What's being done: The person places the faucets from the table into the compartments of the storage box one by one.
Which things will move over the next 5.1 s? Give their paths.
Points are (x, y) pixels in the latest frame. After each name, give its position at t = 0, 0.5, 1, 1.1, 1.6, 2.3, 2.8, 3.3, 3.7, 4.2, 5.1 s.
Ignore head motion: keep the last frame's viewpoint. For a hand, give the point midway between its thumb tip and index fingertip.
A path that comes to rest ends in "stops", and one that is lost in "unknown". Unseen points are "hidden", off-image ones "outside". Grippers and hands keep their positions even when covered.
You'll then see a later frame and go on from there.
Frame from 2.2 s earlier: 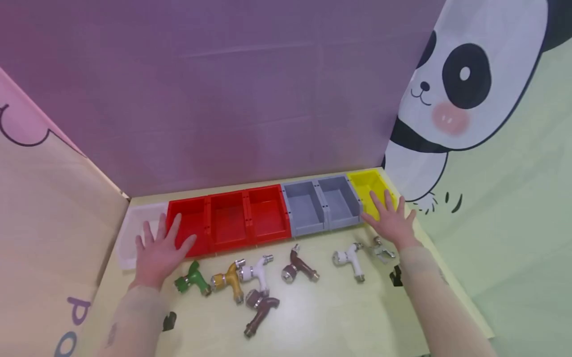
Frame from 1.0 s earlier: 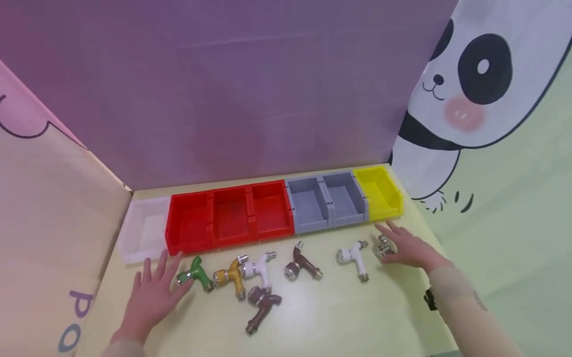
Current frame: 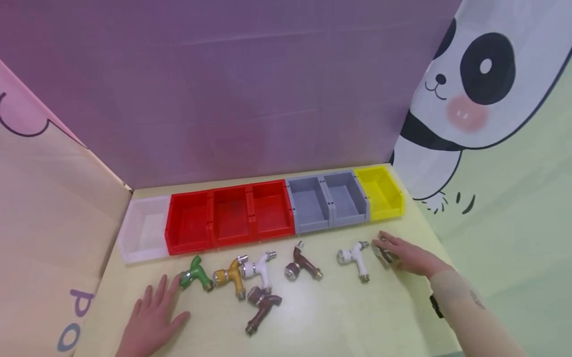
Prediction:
small silver metal faucet: (384, 253) (384, 252) (384, 252) (384, 252) (384, 237) (381, 207) (377, 199) (377, 197) (376, 197) (373, 194) (371, 193)
right hand: (385, 254) (380, 256) (378, 257) (378, 258) (380, 240) (379, 211) (376, 201) (375, 199) (375, 199) (374, 195) (373, 202)

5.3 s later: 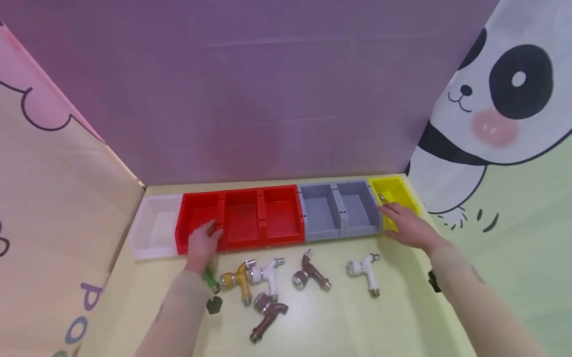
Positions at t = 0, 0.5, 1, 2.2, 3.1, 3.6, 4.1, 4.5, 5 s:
white plastic faucet: (366, 268) (366, 268) (366, 268) (364, 270) (364, 226) (360, 213) (359, 208) stops
right hand: (382, 220) (366, 249) (359, 275) (360, 273) (360, 235) (358, 222) (354, 217) (352, 212) (352, 211)

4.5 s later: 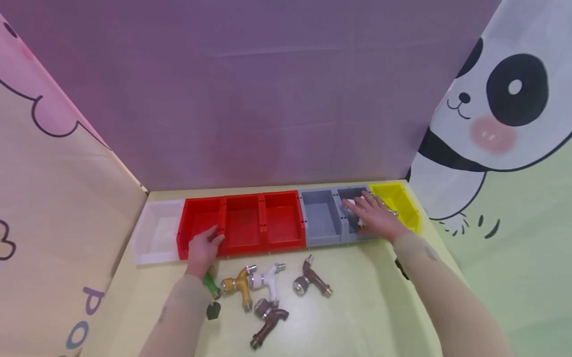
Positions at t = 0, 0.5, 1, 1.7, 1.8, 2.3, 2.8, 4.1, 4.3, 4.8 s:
brown faucet with chrome tip: (311, 276) (311, 276) (311, 276) (311, 276) (311, 276) (311, 276) (311, 276) (310, 273) (311, 264) (316, 247)
right hand: (352, 217) (353, 217) (353, 218) (354, 220) (354, 220) (340, 233) (319, 283) (312, 281) (313, 273) (318, 259)

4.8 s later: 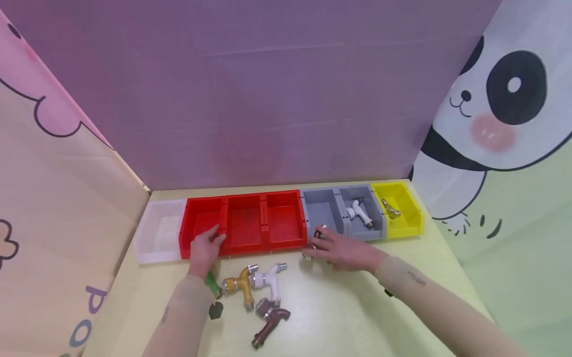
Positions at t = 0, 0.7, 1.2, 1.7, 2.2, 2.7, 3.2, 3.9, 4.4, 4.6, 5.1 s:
brown faucet with chrome tip: (317, 247) (324, 224) (325, 215) (325, 213) (323, 212) (323, 217) stops
right hand: (319, 259) (326, 239) (327, 230) (327, 226) (325, 227) (318, 233) (334, 219) (344, 214) stops

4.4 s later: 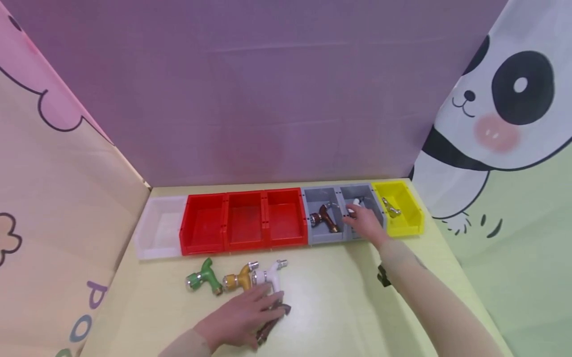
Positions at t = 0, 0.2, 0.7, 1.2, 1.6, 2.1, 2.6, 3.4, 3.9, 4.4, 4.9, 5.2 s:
dark brown faucet: (273, 317) (274, 316) (276, 314) (278, 283) (276, 253) (277, 228) (277, 220) (285, 215) (288, 217) stops
left hand: (277, 330) (278, 331) (277, 337) (282, 304) (284, 271) (285, 245) (284, 236) (293, 229) (295, 226) (282, 243) (285, 278) (284, 288)

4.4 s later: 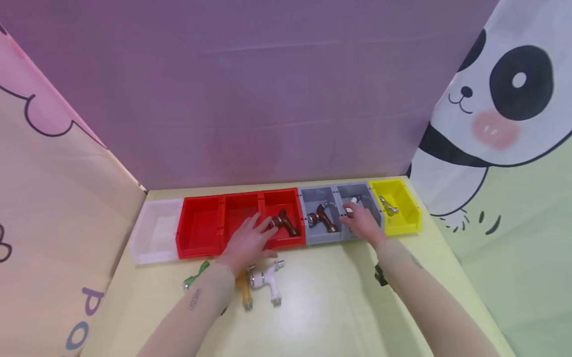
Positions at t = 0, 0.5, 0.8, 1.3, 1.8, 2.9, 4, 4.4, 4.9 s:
white faucet with chrome tip: (269, 277) (269, 277) (269, 277) (272, 276) (272, 271) (250, 232) (245, 217) stops
left hand: (279, 244) (283, 280) (283, 290) (280, 289) (280, 284) (259, 249) (252, 232) (252, 230) unknown

